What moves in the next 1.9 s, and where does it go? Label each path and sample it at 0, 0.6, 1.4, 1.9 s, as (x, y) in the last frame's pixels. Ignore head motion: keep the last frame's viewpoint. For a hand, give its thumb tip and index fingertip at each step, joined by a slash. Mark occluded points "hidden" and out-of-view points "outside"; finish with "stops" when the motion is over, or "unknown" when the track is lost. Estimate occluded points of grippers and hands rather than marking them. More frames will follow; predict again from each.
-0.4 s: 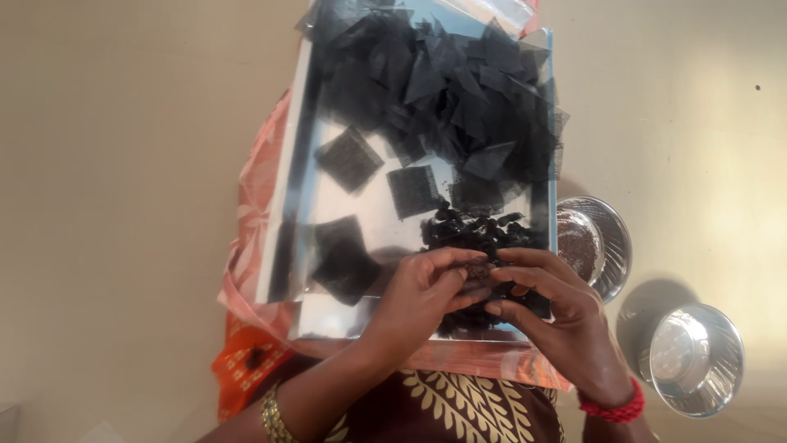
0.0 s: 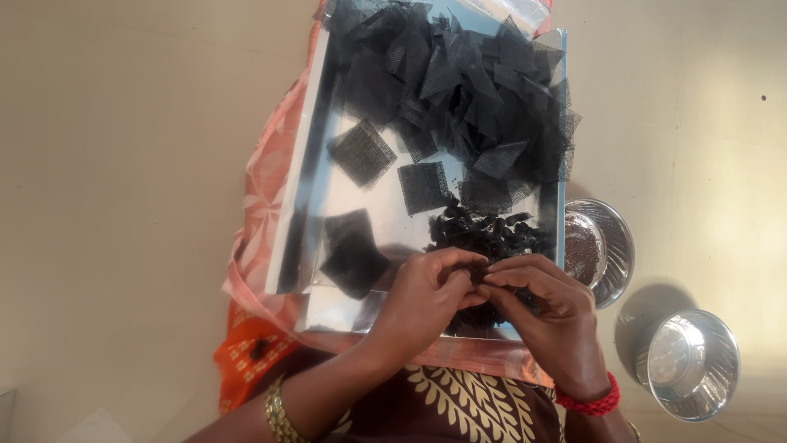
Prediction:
small black mesh fabric piece: (478, 276) (474, 284) (504, 286) (500, 282)
left hand: (467, 272)/(487, 263) (466, 279)/(463, 268) (488, 283)/(500, 273) (489, 280)/(496, 273)
right hand: (493, 292)/(490, 280) (483, 292)/(475, 280) (513, 289)/(506, 279) (510, 283)/(499, 274)

